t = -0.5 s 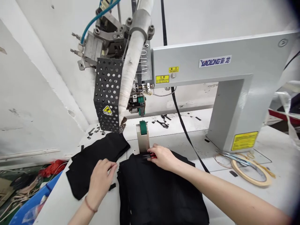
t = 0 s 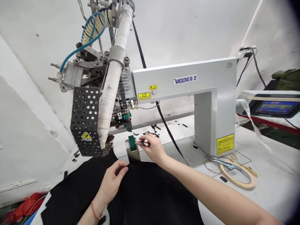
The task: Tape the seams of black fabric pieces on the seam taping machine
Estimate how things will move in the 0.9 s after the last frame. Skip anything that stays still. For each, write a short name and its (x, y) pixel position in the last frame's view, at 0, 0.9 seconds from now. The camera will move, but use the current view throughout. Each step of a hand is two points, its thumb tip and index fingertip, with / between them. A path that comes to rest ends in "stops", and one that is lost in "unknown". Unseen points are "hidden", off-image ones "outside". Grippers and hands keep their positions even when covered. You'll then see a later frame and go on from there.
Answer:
red-handled thread snips: (142, 143) (152, 140)
black fabric piece: (152, 199) (149, 180)
left hand: (128, 167)/(128, 169) (125, 147)/(124, 149)
right hand: (136, 145)/(138, 141) (146, 141)/(151, 146)

